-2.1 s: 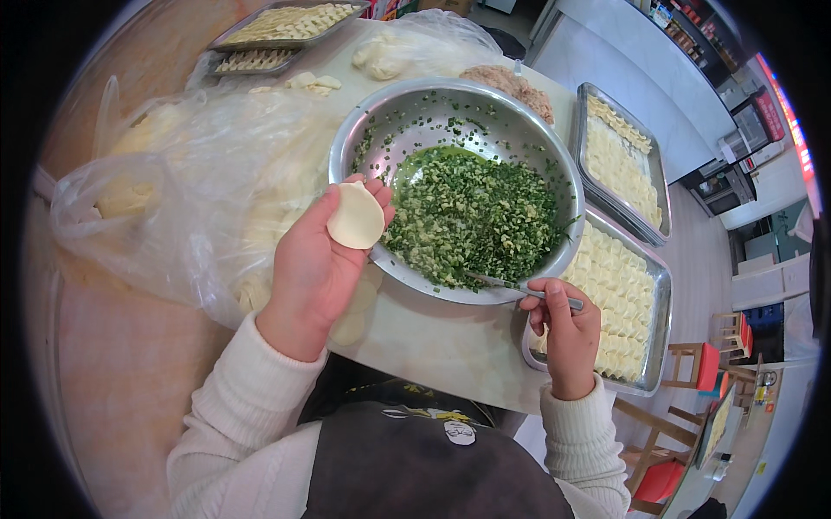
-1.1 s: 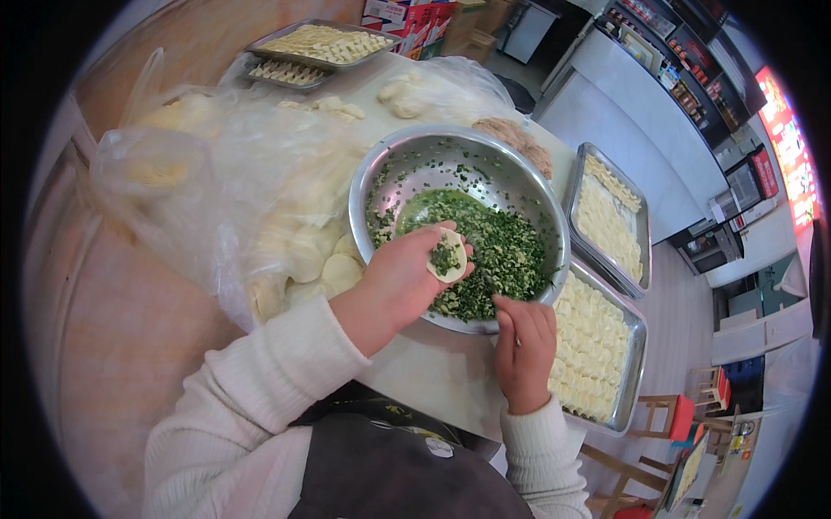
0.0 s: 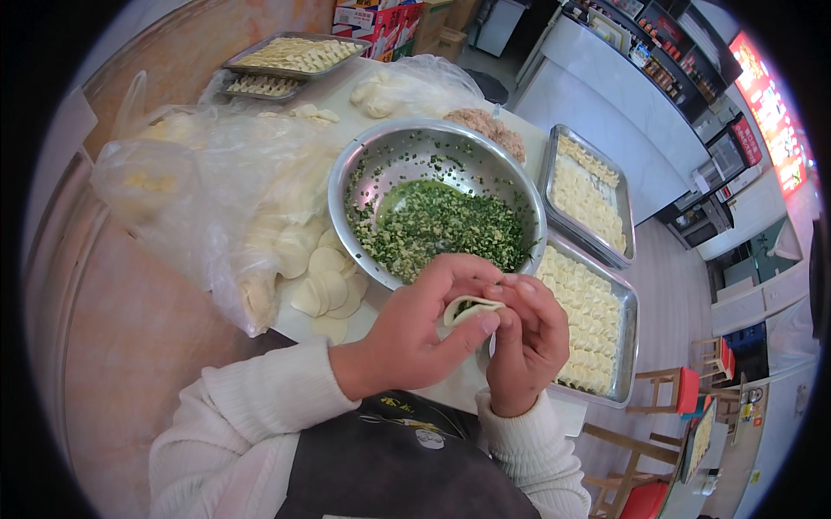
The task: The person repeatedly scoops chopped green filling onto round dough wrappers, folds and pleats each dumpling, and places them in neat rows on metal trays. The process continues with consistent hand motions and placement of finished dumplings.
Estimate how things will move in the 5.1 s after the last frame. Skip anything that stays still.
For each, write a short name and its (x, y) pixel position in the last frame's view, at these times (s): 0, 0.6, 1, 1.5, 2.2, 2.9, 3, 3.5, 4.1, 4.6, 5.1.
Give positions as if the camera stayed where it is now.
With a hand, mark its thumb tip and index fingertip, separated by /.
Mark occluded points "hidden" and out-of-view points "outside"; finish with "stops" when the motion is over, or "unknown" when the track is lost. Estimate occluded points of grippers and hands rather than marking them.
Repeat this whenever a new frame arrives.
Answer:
round dough wrapper / dumpling: (471, 310) (479, 329) (485, 344) (470, 353) (480, 308) (480, 315) (485, 327) (491, 333) (508, 347) (617, 288) hidden
left hand: (487, 310)/(498, 288) (500, 331)/(516, 318) (485, 323)/(517, 308) (469, 324)/(508, 319) (467, 320)/(449, 302) (465, 319)/(447, 356) (469, 329)/(448, 365) (497, 378)/(506, 326) (496, 370)/(511, 320) (428, 312)/(430, 285) (330, 275)/(330, 268)
right hand: (494, 311)/(511, 285) (509, 334)/(506, 286) (492, 337)/(457, 286) (489, 320)/(441, 295) (520, 291)/(494, 285) (482, 329)/(484, 323) (484, 337)/(489, 331) (498, 349)/(502, 336) (518, 340)/(513, 332) (627, 286)/(623, 292) (612, 290)/(612, 293)

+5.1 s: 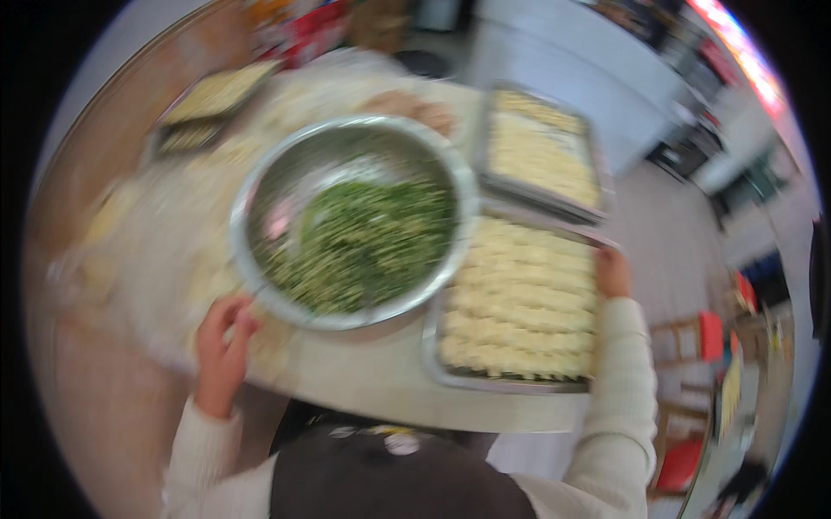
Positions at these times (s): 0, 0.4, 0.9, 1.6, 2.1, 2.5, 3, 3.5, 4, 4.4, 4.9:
metal spoon: (369, 285) (369, 285) (359, 281) (364, 280) (394, 233) (379, 242) (413, 295) (372, 295) (373, 295) (377, 282) hidden
round dough wrapper / dumpling: hidden hidden (255, 329) (249, 332) (249, 308) (249, 310) (244, 295) (327, 265) (329, 260) (327, 275) (339, 301)
left hand: (248, 314)/(250, 306) (286, 361)/(271, 360) (270, 346)/(256, 340) (248, 333)/(245, 332) (224, 295)/(242, 284) (237, 296)/(259, 291) (232, 277)/(252, 265) (298, 247)/(327, 233) (305, 243)/(328, 231) (302, 250)/(333, 240) (312, 274)/(351, 266)
right hand: (597, 250)/(598, 252) (502, 286)/(498, 263) (374, 318)/(366, 310) (387, 307)/(379, 297) (397, 215)/(399, 217) (383, 248)/(382, 244) (442, 290)/(424, 292) (402, 342)/(398, 326) (415, 328)/(402, 319) (386, 290)/(375, 277) (391, 324)/(359, 307)

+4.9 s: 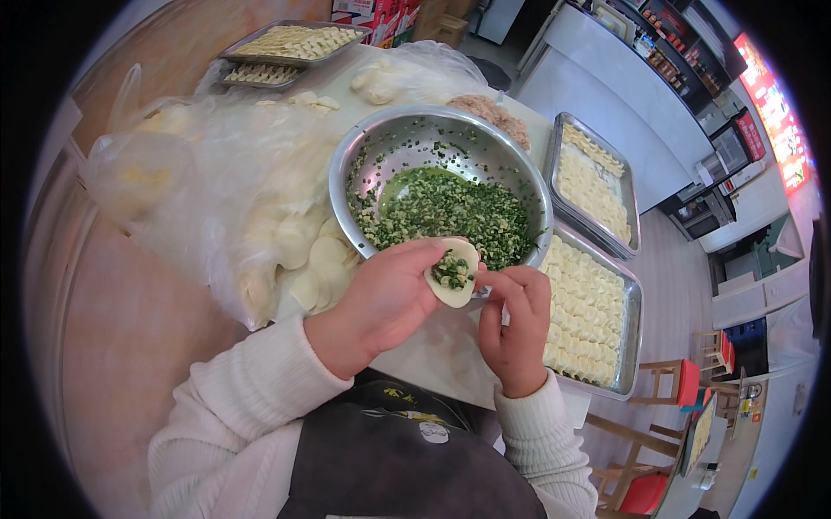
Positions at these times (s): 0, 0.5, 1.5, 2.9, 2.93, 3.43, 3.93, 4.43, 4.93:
round dough wrapper / dumpling: (452, 271) (481, 307) (480, 327) (474, 343) (476, 343) (499, 314) (497, 321) (516, 347) (522, 358)
left hand: (434, 241)/(468, 243) (468, 271)/(497, 279) (506, 326)/(515, 312) (470, 321)/(517, 307) (467, 339)/(517, 308) (475, 306)/(462, 300) (479, 313)/(464, 346) (496, 354)/(501, 350) (496, 375)/(517, 317)
right hand: (491, 301)/(479, 280) (484, 302)/(496, 291) (509, 319)/(512, 274) (470, 334)/(448, 282) (473, 338)/(454, 279) (533, 291)/(503, 287) (498, 325)/(493, 319) (509, 352)/(506, 335) (507, 354)/(518, 336)

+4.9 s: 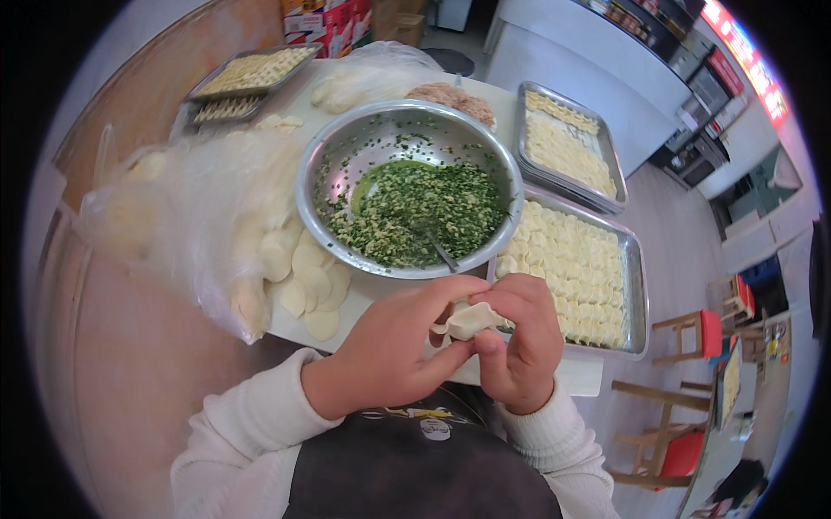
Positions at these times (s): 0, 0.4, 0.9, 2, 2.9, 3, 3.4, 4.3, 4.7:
metal spoon: (439, 248) hidden hidden (432, 250) hidden hidden hidden (429, 147) (447, 162)
round dough wrapper / dumpling: (471, 320) (541, 317) (623, 335) hidden (637, 342) (637, 342) hidden hidden hidden
round dough wrapper / dumpling: hidden hidden hidden (296, 292) (305, 282) (315, 280) (350, 328) (323, 275) (331, 283)
left hand: (471, 348)/(480, 285) (467, 350)/(480, 297) (367, 276)/(366, 251) (313, 315)/(298, 311) (303, 284)/(307, 261) (309, 292)/(314, 272) (360, 337)/(361, 317) (333, 275)/(341, 257) (337, 277)/(348, 275)
right hand: (472, 323)/(481, 303) (545, 313)/(538, 312) (625, 331)/(623, 337) (476, 306)/(468, 275) (432, 241)/(438, 241) (431, 214)/(437, 215) (453, 185)/(455, 194) (441, 152)/(439, 153) (462, 163)/(457, 165)

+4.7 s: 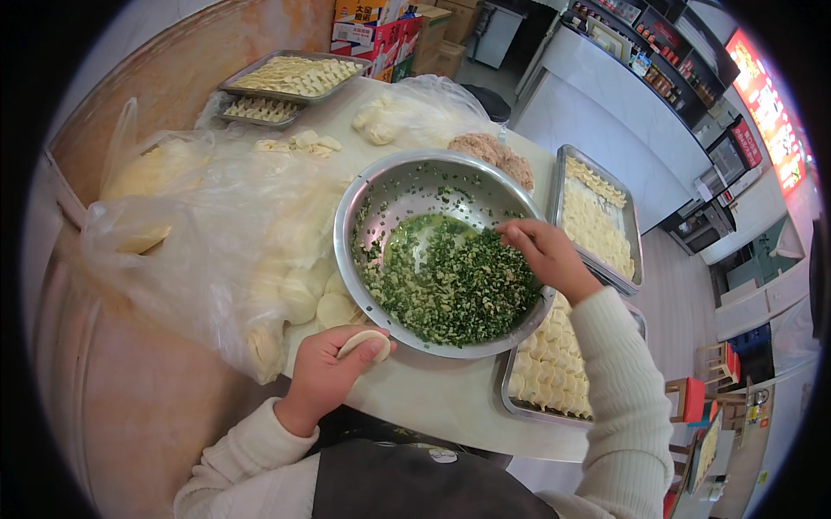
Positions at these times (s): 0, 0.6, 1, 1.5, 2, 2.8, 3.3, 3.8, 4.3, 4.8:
metal spoon: (493, 234) (486, 332) (482, 329) (502, 326) (464, 333) (492, 345) hidden hidden hidden hidden
round dough wrapper / dumpling: (364, 344) (357, 316) (364, 302) (373, 287) (445, 287) (442, 313) (471, 347) (482, 377) (495, 395) (494, 413)
left hand: (372, 340)/(380, 336) (372, 304)/(376, 292) (374, 282)/(379, 271) (353, 257)/(383, 256) (421, 264)/(441, 261) (427, 283)/(451, 280) (468, 328)/(494, 323) (507, 377)/(509, 357) (511, 384)/(527, 374) (496, 384)/(529, 371)
right hand: (507, 236)/(499, 235) (512, 375)/(507, 355) (512, 337)/(502, 331) (547, 329)/(523, 325) (486, 382)/(481, 365) (483, 340)/(485, 324) (482, 341)/(492, 331) (514, 377)/(523, 340) (521, 382)/(512, 337) (510, 388)/(458, 355)

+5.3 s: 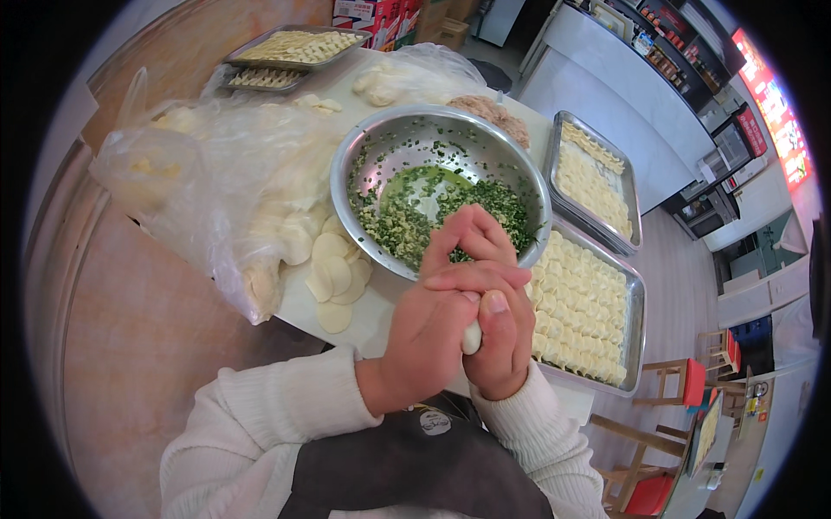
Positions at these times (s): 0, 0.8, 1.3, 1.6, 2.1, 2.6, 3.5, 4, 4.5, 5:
metal spoon: hidden hidden hidden (471, 281) (471, 281) (471, 281) (476, 285) (479, 287) (475, 262) (479, 242)
round dough wrapper / dumpling: (471, 336) (485, 291) (481, 301) (497, 324) (495, 332) (539, 342) hidden hidden hidden hidden
round dough wrapper: hidden hidden hidden hidden hidden hidden hidden hidden (306, 281) (323, 271)
left hand: (479, 307)/(512, 298) (470, 289)/(455, 285) (469, 306)/(454, 335) (484, 320)/(466, 334) (503, 374)/(512, 312) (488, 363)/(509, 310) (311, 274)/(307, 268) (336, 292)/(325, 285) (309, 278)/(307, 280) (310, 266)/(325, 254)
right hand: (485, 299)/(439, 273) (525, 277)/(491, 264) (487, 316)/(483, 305) (496, 342)/(487, 319) (503, 349)/(508, 327) (563, 338)/(554, 337) (623, 356)/(625, 355) (486, 316)/(485, 286) (478, 262)/(475, 257) (507, 249)/(501, 246)

